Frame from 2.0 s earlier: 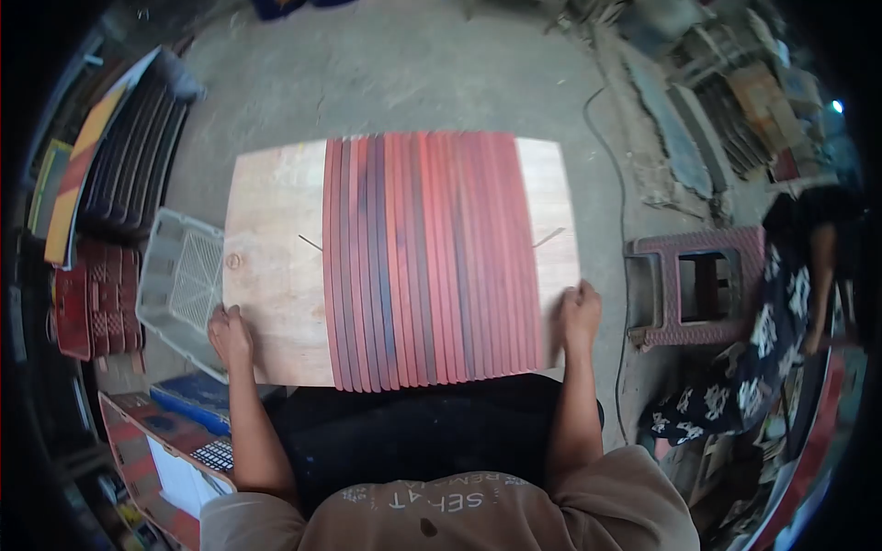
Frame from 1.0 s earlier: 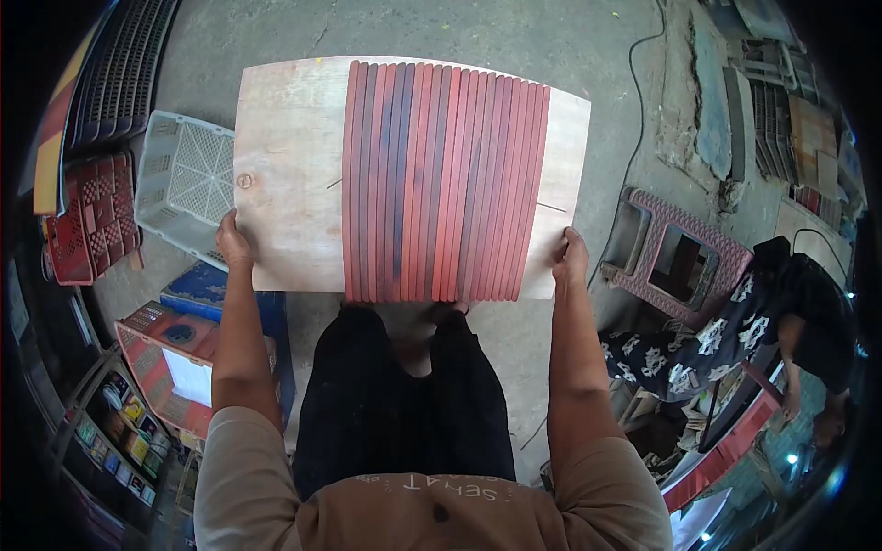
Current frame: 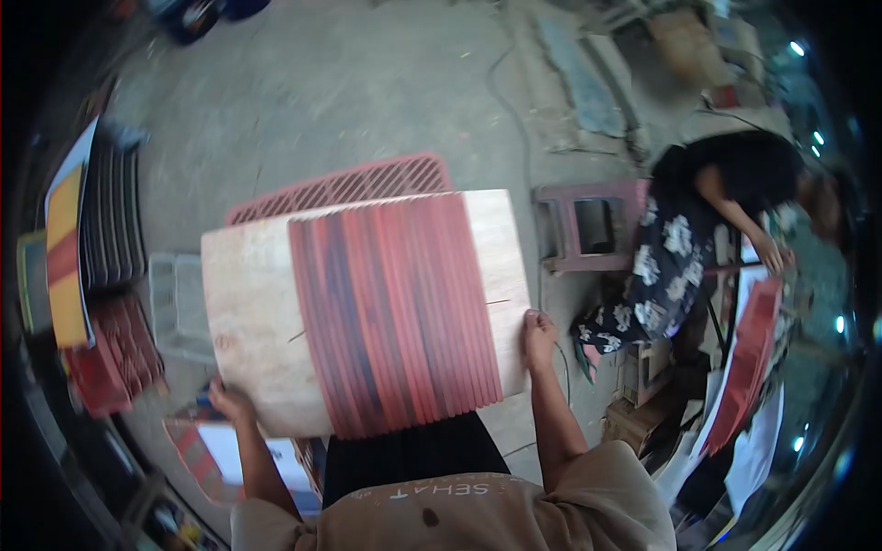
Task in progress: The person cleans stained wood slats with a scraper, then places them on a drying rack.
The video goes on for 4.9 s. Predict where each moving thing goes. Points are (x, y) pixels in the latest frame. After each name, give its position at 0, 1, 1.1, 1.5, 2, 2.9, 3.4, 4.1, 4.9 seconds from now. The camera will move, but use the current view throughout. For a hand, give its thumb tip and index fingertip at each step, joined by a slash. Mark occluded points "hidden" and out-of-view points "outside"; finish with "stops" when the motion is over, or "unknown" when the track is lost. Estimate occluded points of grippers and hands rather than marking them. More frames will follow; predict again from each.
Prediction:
plywood board with row of red stained slats: (372, 314) (483, 248) (451, 230) (420, 125) outside hidden hidden hidden hidden
left hand: (215, 379)/(223, 372) (185, 469)/(192, 432) (185, 468)/(190, 431) (204, 467)/(208, 434) outside/(338, 550) unknown
right hand: (529, 312)/(523, 315) (658, 193)/(649, 193) (645, 169)/(637, 169) (610, 49)/(600, 50) outside unknown

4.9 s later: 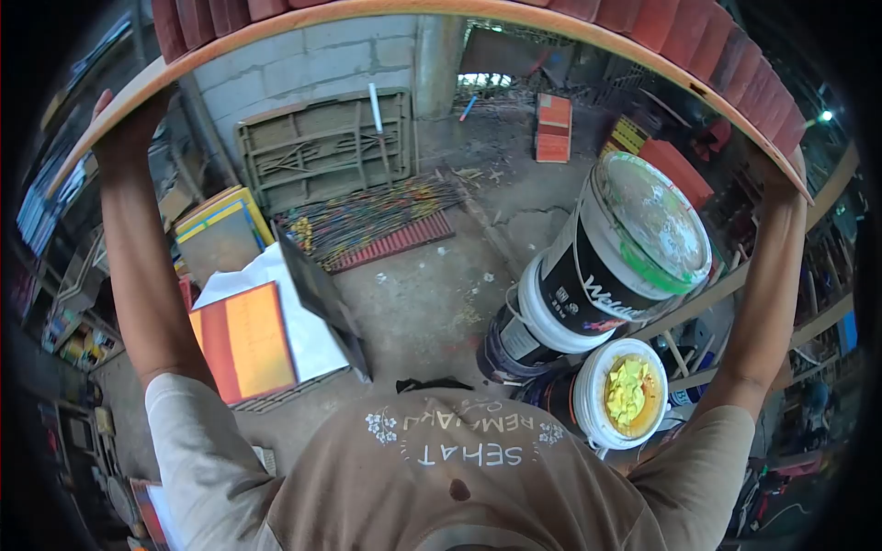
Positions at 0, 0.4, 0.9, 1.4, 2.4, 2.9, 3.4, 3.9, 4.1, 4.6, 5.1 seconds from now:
plywood board with row of red stained slats: (441, 7) outside outside (579, 11) (622, 48) (656, 61) (674, 82) (687, 103) (694, 113) (704, 141) (726, 170)
left hand: (110, 103)/(144, 68) (288, 1)/outside outside outside (573, 17)/(581, 20) (616, 35)/(623, 37) (646, 55)/(652, 58) (673, 84)/(680, 89) (680, 95)/(686, 100) (695, 121)/(700, 127) (721, 149)/(723, 155)
right hand: (758, 108)/(746, 88) (704, 38)/(696, 34) (667, 7)/(662, 9) (675, 41)/(672, 41) (678, 82)/(676, 80) (717, 111)/(720, 107) (719, 124)/(723, 123) (711, 123)/(713, 128) (711, 133)/(714, 138) (711, 165)/(711, 167) (730, 195)/(729, 195)

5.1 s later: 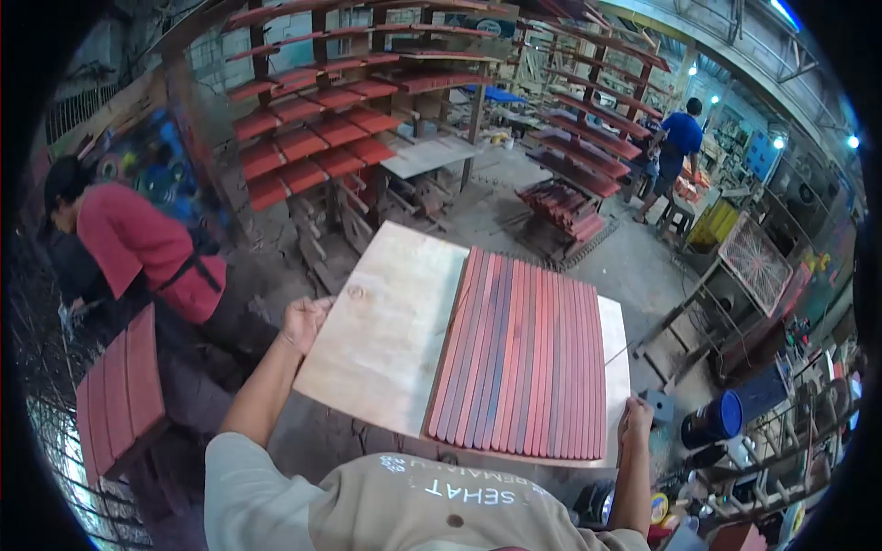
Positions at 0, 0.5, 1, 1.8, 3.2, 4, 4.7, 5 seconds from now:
plywood board with row of red stained slats: (475, 347) (485, 248) (489, 187) (469, 158) (433, 141) (429, 147) (420, 136) (420, 136)
left hand: (314, 307)/(347, 303) (369, 222)/(383, 231) (397, 183)/(404, 186) (412, 170)/(415, 172) (397, 144)/(396, 146) (381, 141)/(373, 143) (494, 74)/(504, 80) (520, 78)/(528, 85)
right hand: (630, 402)/(627, 401) (603, 285)/(600, 288) (583, 200)/(581, 202) (533, 149)/(532, 151) (481, 129)/(482, 128) (468, 127)/(469, 128) (512, 202)/(510, 204) (548, 225)/(548, 228)

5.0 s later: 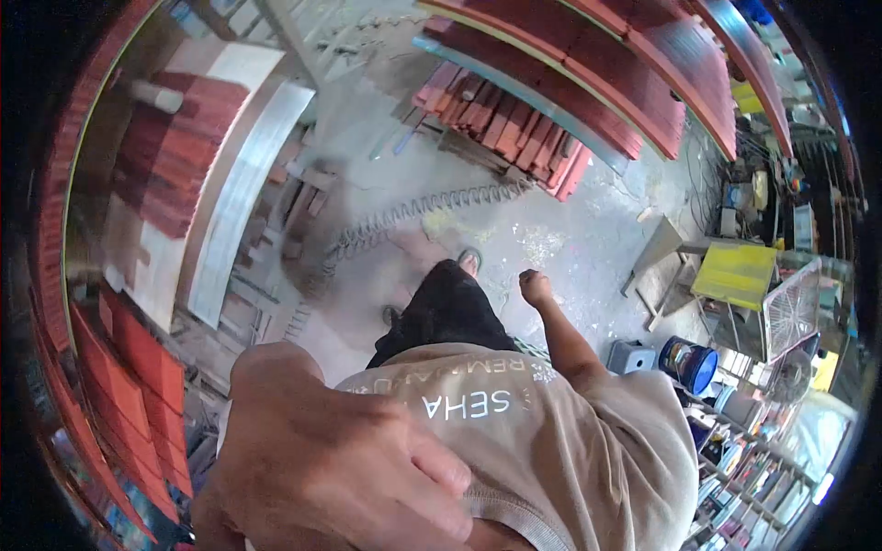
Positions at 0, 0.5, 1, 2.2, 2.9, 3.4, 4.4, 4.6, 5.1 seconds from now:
left hand: outside (441, 171)/(438, 183) (407, 130)/(400, 130) (433, 85)/(421, 87) (441, 78)/(430, 79) (438, 79)/(430, 80) (400, 367)/(399, 370) (450, 413)/(449, 415) (544, 453)/(545, 446)
right hand: (519, 281)/(518, 280) (557, 242)/(555, 241) (576, 189)/(578, 197) unknown

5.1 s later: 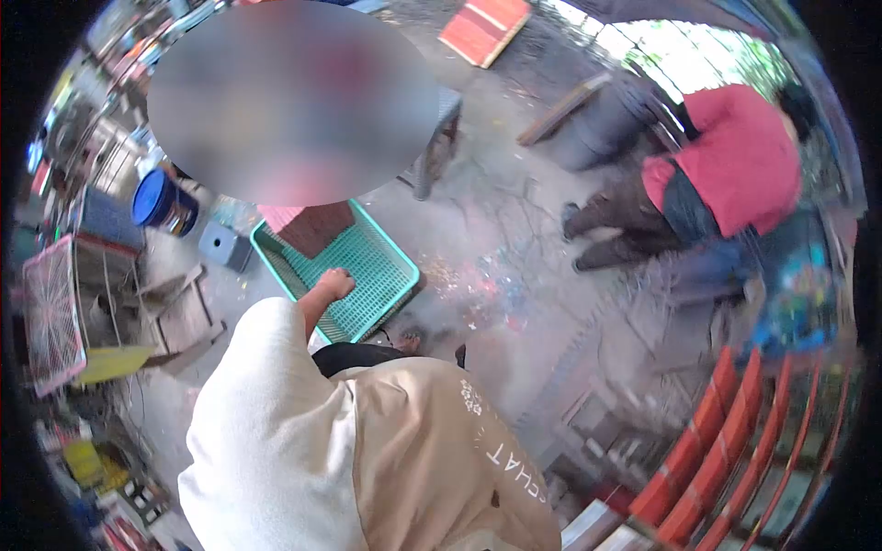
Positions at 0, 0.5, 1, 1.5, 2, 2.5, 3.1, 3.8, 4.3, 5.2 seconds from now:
left hand: (350, 285)/(346, 282) (374, 296)/(370, 302) (411, 209)/(410, 214) (470, 125)/(470, 130) (456, 70)/(456, 75) (368, 15)/(367, 19) outside/(324, 2) (255, 2)/(255, 6) outside (169, 31)/(169, 35)
right hand: (515, 427)/(515, 423) (567, 238)/(565, 236) (501, 103)/(498, 104) (517, 51)/(515, 54) outside/(438, 3) outside outside outside outside outside

